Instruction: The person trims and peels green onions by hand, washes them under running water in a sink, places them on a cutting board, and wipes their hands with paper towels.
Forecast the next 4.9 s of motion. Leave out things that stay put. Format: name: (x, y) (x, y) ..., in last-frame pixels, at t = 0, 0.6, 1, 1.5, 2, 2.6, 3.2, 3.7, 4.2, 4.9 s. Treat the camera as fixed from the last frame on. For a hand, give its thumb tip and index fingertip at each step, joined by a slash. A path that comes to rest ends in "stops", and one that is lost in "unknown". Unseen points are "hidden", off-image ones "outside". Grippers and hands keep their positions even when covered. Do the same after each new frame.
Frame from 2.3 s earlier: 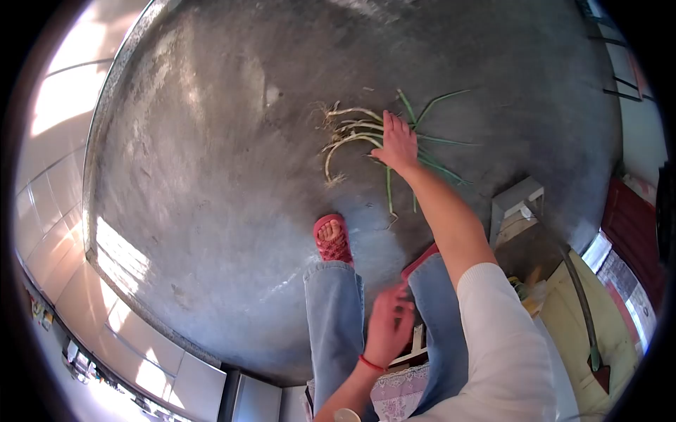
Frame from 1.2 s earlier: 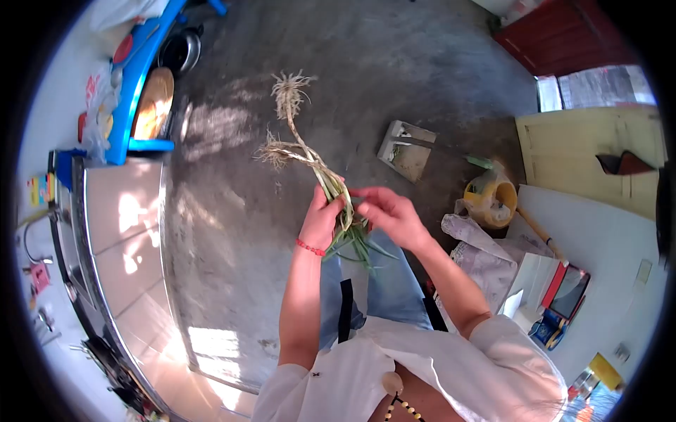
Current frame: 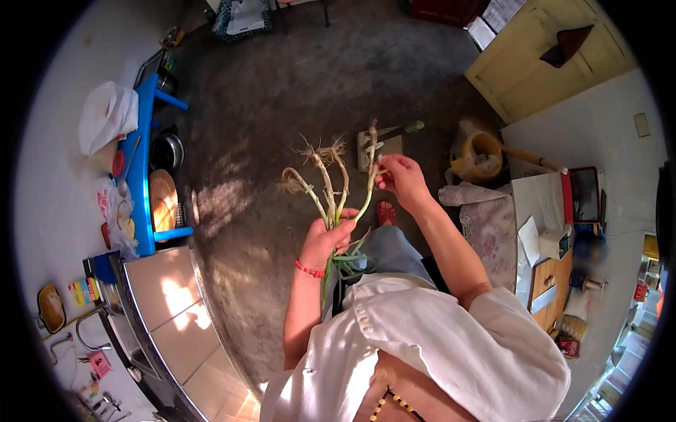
bunch of green onions: (335, 214) (374, 180) (398, 169) (409, 158) (411, 155) (405, 157) (400, 161) (405, 149) (403, 146) (404, 139)
left hand: (352, 223)/(356, 214) (394, 185)/(395, 181) (411, 170)/(414, 173) (421, 165)/(423, 170) (420, 158)/(422, 163) (421, 155)/(423, 157) (414, 165)/(415, 165) (417, 154)/(416, 154) (415, 152)/(415, 153) (419, 143)/(423, 146)
right hand: (384, 158)/(377, 162) (379, 159)/(386, 167) (407, 138)/(415, 153) (430, 131)/(426, 141) (426, 139)/(425, 151) (436, 120)/(430, 121) (457, 84)/(453, 84) (425, 101)/(419, 108) (440, 118)/(435, 113) (456, 99)/(451, 100)

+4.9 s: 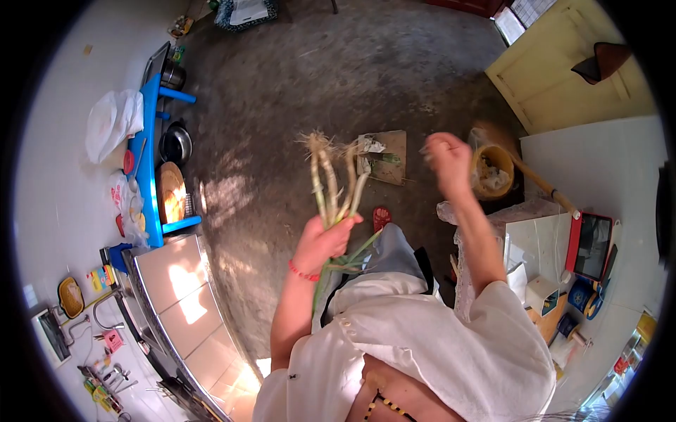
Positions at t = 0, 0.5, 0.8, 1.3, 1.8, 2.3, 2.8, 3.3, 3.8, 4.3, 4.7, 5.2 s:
bunch of green onions: (335, 214) (326, 203) (337, 203) (339, 218) (340, 220) (338, 220) (345, 198) (338, 207) (329, 205) (328, 211) (322, 209) (238, 289)
left hand: (351, 221)/(359, 220) (341, 204)/(337, 177) (356, 215)/(346, 172) (345, 212)/(352, 203) (342, 222)/(347, 221) (342, 221)/(347, 217) (357, 195)/(361, 198) (350, 210)/(354, 212) (343, 215)/(348, 218) (338, 220)/(342, 222) (333, 209)/(339, 212) (213, 278)/(220, 273)
right hand: (429, 144)/(424, 144) (402, 149)/(394, 136) (346, 205)/(351, 205) (357, 202)/(357, 201) (386, 160)/(383, 156) (367, 168)/(362, 168) (366, 172)/(370, 172) (395, 123)/(398, 122) (391, 143)/(370, 145) (397, 176)/(384, 172) (403, 157)/(394, 151) (459, 108)/(454, 105)

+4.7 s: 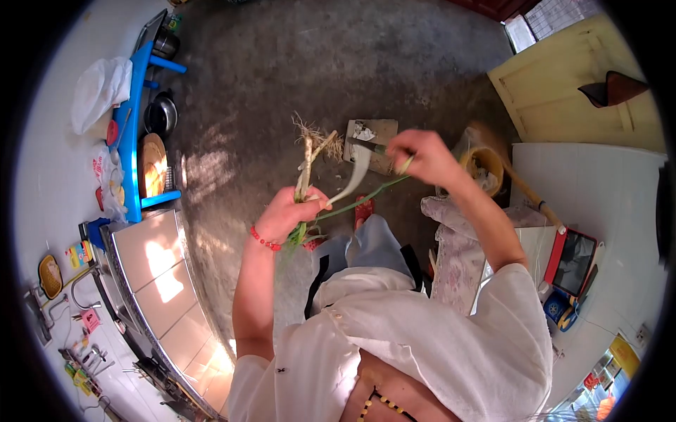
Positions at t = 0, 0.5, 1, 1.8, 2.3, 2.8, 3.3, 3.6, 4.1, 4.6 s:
bunch of green onions: (309, 203) (215, 282) (226, 283) (242, 240) (269, 184) (296, 196) (316, 200) (301, 215) (284, 199) (262, 186)
left hand: (321, 204)/(327, 208) (190, 270)/(197, 265) (220, 275)/(221, 261) (249, 246)/(243, 206) (265, 194)/(261, 184) (292, 198)/(293, 198) (312, 199)/(314, 198) (301, 213)/(302, 212) (282, 198)/(288, 195) (249, 193)/(253, 189)
right hand: (401, 156)/(392, 148) (462, 110)/(458, 106) (414, 132)/(415, 119) (236, 196)/(245, 201) (267, 170)/(272, 165) (295, 191)/(301, 188) (313, 185)/(316, 186) (312, 145)/(311, 146) (284, 194)/(285, 191) (283, 162)/(287, 163)

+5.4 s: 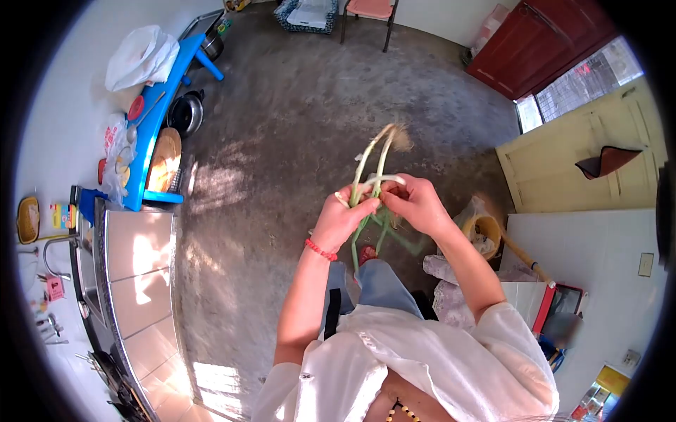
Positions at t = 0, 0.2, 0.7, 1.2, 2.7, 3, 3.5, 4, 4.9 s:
bunch of green onions: (364, 195) (365, 215) (366, 243) (360, 239) (388, 230) (387, 232) (383, 242) (385, 249) (380, 235)
left hand: (377, 200)/(377, 192) (376, 216)/(382, 208) (381, 245)/(386, 238) (371, 234)/(375, 228) (402, 226)/(403, 240) (400, 228)/(410, 222) (385, 235)/(409, 233) (390, 234)/(409, 233) (390, 228)/(393, 229)
right hand: (385, 195)/(382, 194) (413, 182)/(414, 181) (454, 159)/(462, 163) (423, 200)/(419, 177) (484, 184)/(484, 178) (446, 191)/(446, 181) (399, 217)/(390, 219) (420, 207)/(402, 215) (411, 221)/(409, 218)

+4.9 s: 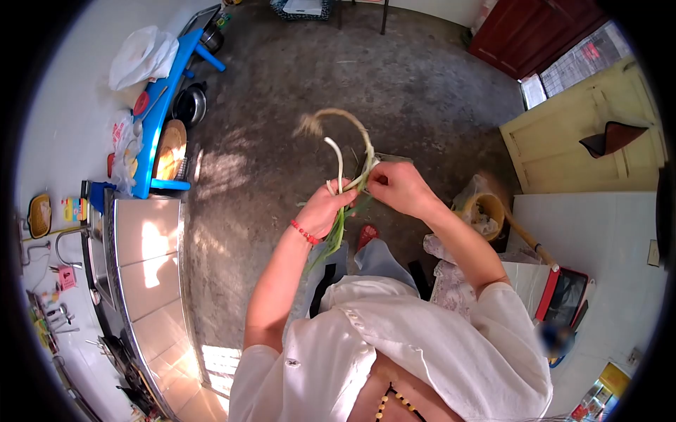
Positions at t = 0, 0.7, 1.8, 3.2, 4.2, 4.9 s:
bunch of green onions: (344, 198) (327, 212) (358, 192) (364, 209) (341, 213) (346, 200)
left hand: (355, 192)/(359, 193) (333, 217)/(334, 214) (370, 191)/(369, 192) (372, 198)/(380, 209) (347, 207)/(352, 216) (355, 190)/(358, 200)
right hand: (375, 184)/(374, 182) (492, 117)/(489, 117) (377, 178)/(375, 186) (395, 176)/(386, 181) (439, 165)/(429, 158) (422, 163)/(422, 158)

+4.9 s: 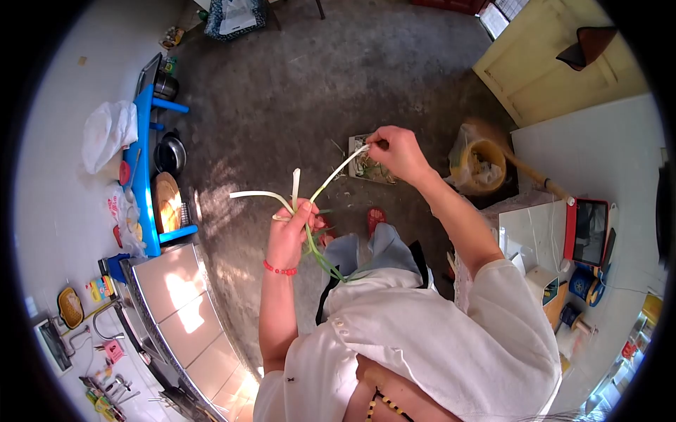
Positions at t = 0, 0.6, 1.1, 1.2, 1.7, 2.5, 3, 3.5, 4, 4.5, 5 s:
bunch of green onions: (304, 213) (272, 224) (239, 240) (234, 254) (200, 306) (166, 340) (168, 344) (158, 312) (153, 317) (163, 323) (181, 341)
left hand: (307, 202)/(315, 211) (267, 215)/(277, 215) (231, 230)/(242, 228) (223, 244)/(235, 233) (183, 297)/(186, 278) (137, 337)/(144, 341) (136, 343)/(145, 347) (113, 331)/(125, 336) (109, 318)/(124, 325) (120, 338)/(131, 344) (169, 339)/(169, 323)
right hand: (374, 146)/(374, 140) (398, 121)/(395, 110) (222, 194)/(229, 196) (197, 202)/(200, 211) (199, 304)/(199, 298) (237, 353)/(232, 352) (265, 301)/(253, 291) (245, 294)/(246, 303) (262, 281)/(279, 288) (377, 115)/(373, 139) (210, 249)/(207, 239)

